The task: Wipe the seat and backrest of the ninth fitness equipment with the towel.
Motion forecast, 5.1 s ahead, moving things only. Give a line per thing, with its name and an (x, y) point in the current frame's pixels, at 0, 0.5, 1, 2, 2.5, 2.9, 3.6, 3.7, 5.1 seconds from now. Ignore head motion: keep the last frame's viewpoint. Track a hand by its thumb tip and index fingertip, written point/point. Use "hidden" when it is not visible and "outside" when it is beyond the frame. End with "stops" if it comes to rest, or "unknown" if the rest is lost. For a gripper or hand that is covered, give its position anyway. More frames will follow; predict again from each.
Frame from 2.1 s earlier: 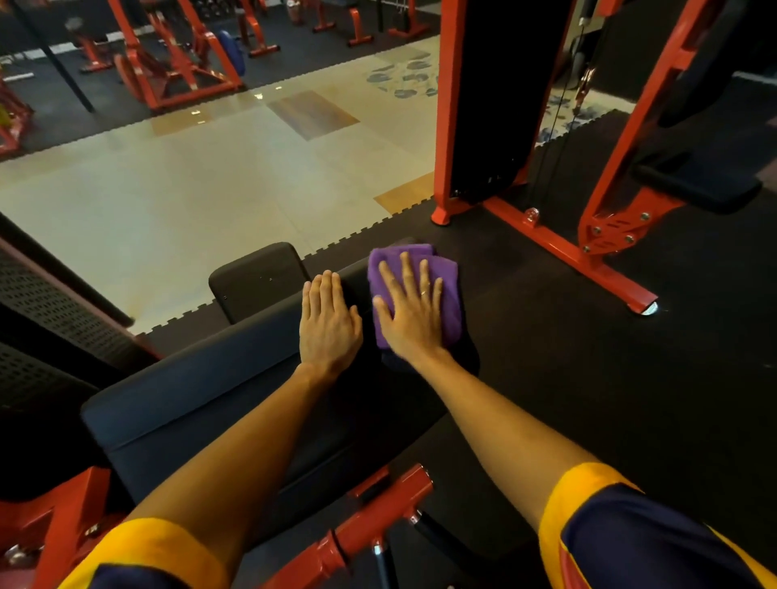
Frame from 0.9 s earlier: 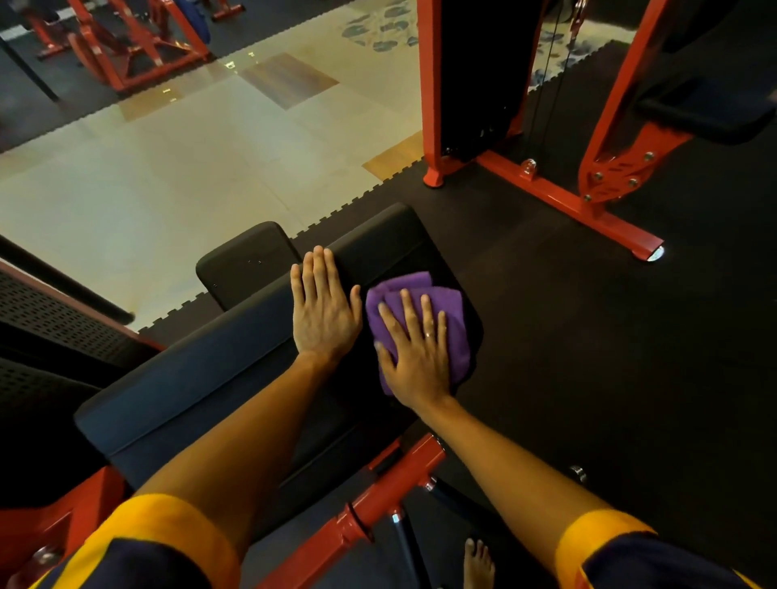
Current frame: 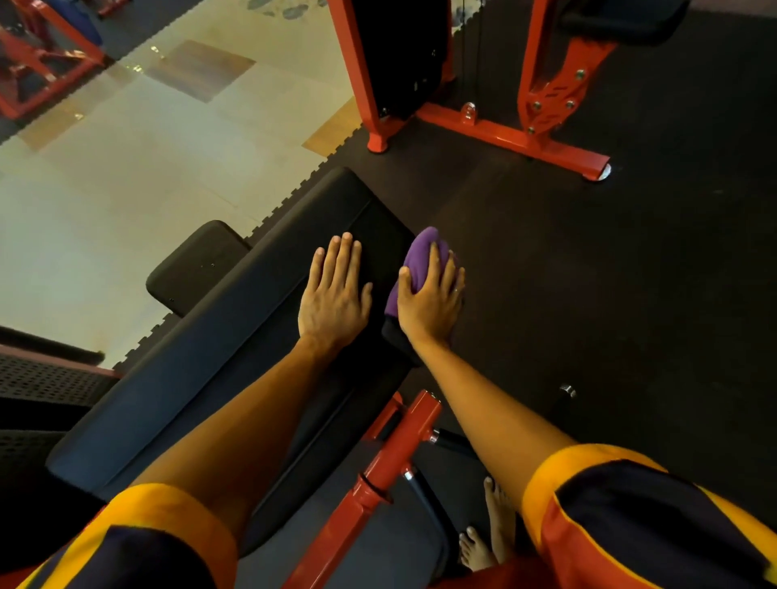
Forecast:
purple and black towel: (420, 277) (437, 294) (437, 283) (408, 256) (410, 254) (400, 231) (375, 206) (360, 200) (341, 170)
left hand: (368, 283)/(350, 244) (367, 283)/(349, 244) (367, 283)/(350, 242) (369, 284)/(349, 242) (352, 221)/(322, 192) (353, 224)/(322, 192) (355, 220)/(323, 191) (355, 222)/(322, 190) (332, 192)/(289, 202)
right hand: (404, 273)/(438, 251) (442, 269)/(454, 273) (439, 266)/(455, 258) (401, 235)/(411, 211) (404, 229)/(406, 220) (392, 214)/(384, 199) (355, 195)/(350, 164) (347, 176)/(340, 158) (318, 176)/(298, 180)

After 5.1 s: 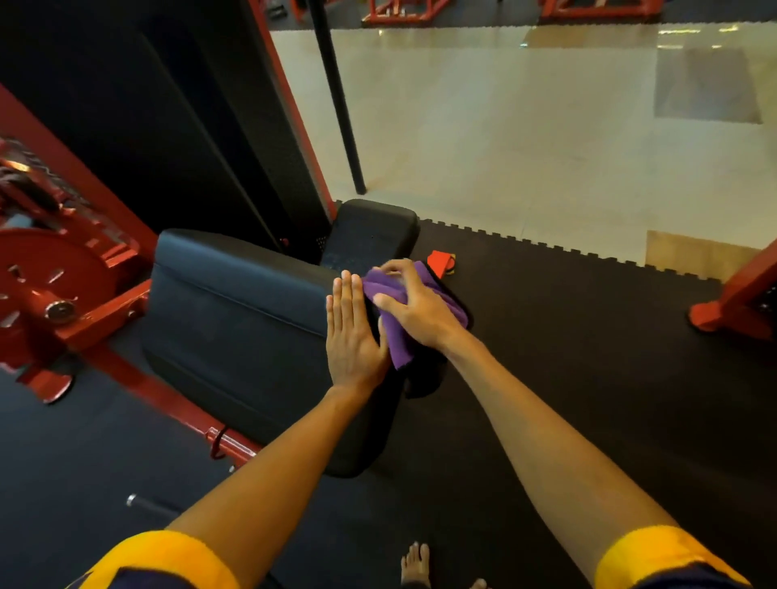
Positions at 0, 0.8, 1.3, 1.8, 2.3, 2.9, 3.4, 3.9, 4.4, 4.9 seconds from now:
purple and black towel: (410, 311) (362, 291) (346, 282) (330, 287) (360, 287) (360, 284) (373, 289) (374, 287) (348, 277) (322, 265)
left hand: (383, 313)/(350, 280) (356, 312)/(316, 292) (341, 311)/(305, 301) (338, 310)/(306, 302) (336, 309)/(304, 306) (337, 295)/(300, 299) (338, 293)/(300, 296) (333, 296)/(295, 297) (291, 280)/(259, 282) (285, 278)/(251, 279)
right hand: (377, 294)/(375, 277) (331, 272)/(318, 265) (317, 274)/(305, 261) (304, 289)/(278, 283) (349, 278)/(332, 273) (349, 270)/(337, 270) (367, 273)/(369, 280) (355, 282)/(343, 272) (333, 281)/(312, 265) (303, 271)/(283, 254)

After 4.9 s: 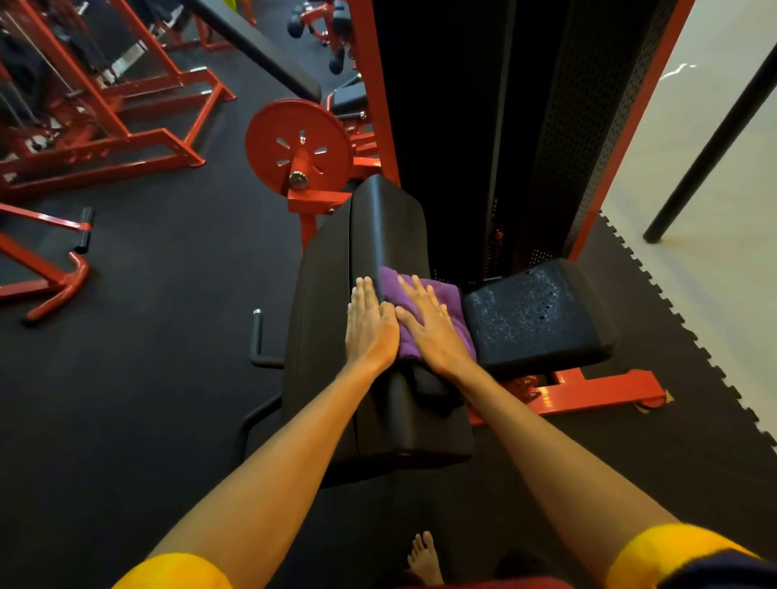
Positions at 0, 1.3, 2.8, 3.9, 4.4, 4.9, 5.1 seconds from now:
purple and black towel: (425, 317) (420, 272) (413, 242) (394, 212) (409, 219) stops
left hand: (381, 301)/(363, 276) (386, 325)/(365, 293) (379, 263)/(360, 239) (375, 258)/(357, 234) (377, 233)/(357, 215) (381, 221)/(357, 204) (381, 221)/(357, 203)
right hand: (400, 309)/(408, 277) (403, 258)/(408, 235) (403, 226)/(409, 210) (367, 207)/(360, 196) (389, 211)/(398, 192) (413, 197)/(427, 211) (412, 202)/(425, 216)

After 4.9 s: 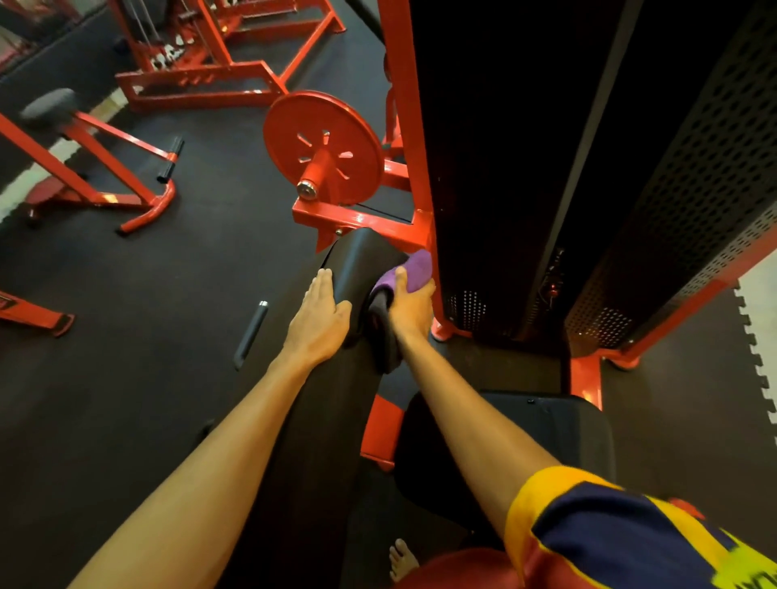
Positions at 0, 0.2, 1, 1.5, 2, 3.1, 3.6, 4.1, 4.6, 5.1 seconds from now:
purple and black towel: (398, 291) (395, 297) (389, 270) (378, 254) (408, 265) (378, 279) (391, 379) (450, 467) (465, 444) (449, 432)
left hand: (339, 302)/(324, 268) (340, 302)/(324, 267) (340, 302)/(323, 268) (354, 266)/(342, 242) (358, 252)/(337, 233) (340, 290)/(333, 279) (324, 415)/(294, 377) (405, 522)/(385, 480) (431, 508)/(412, 498) (410, 499)/(417, 478)
right hand: (401, 271)/(427, 281) (399, 275)/(423, 286) (353, 255)/(367, 228) (346, 234)/(347, 227) (389, 232)/(388, 249) (336, 275)/(337, 251) (379, 383)/(380, 344) (447, 486)/(439, 444) (449, 491)/(428, 447) (450, 463)/(421, 440)

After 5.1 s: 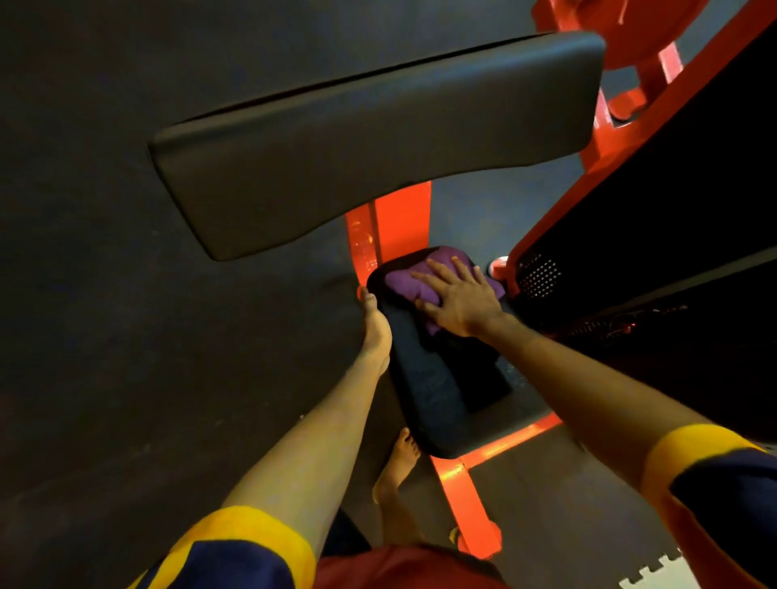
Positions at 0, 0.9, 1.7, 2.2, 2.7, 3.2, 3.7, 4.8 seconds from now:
purple and black towel: (443, 285) (445, 264) (459, 263) (475, 271) (475, 279) (487, 298) (468, 301) (387, 292)
left hand: (366, 295)/(380, 301) (380, 293)/(366, 272) (438, 272)/(422, 250) (435, 273)/(422, 248) (437, 271)/(421, 248) (429, 272)/(422, 247) (389, 288)/(367, 270) (390, 341)/(375, 333)
right hand: (420, 301)/(418, 269) (425, 272)/(431, 243) (449, 259)/(471, 247) (467, 264)/(487, 277) (466, 277)/(485, 261) (452, 303)/(472, 272) (443, 329)/(438, 293) (371, 313)/(363, 285)

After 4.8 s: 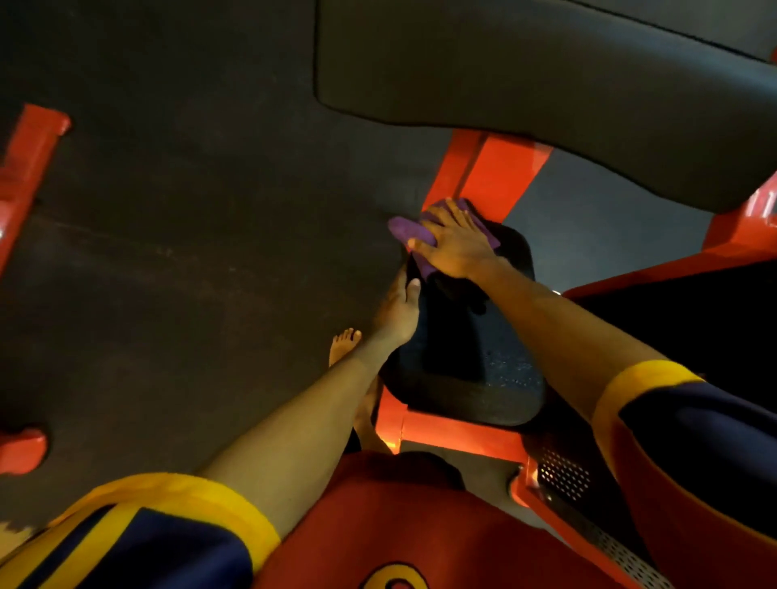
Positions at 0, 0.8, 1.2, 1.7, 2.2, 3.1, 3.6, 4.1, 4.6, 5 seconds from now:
purple and black towel: (439, 237) (452, 257) (489, 288) (516, 296) (529, 305) (522, 334) (514, 339) (495, 337) (454, 301) (430, 323)
left hand: (415, 277)/(405, 265) (411, 296)/(400, 280) (412, 298)/(408, 267) (436, 303)/(455, 268) (480, 302)/(484, 267) (488, 283)/(520, 262) (493, 279)/(519, 268) (478, 273)/(509, 266) (458, 263)/(492, 247) (460, 263)/(490, 255)
right hand: (414, 245)/(422, 219) (429, 265)/(437, 234) (464, 292)/(480, 260) (497, 291)/(524, 267) (521, 288)/(553, 290) (495, 314)/(535, 305) (485, 309)/(533, 320) (469, 297)/(520, 316) (419, 259)/(471, 272) (397, 301)/(449, 282)

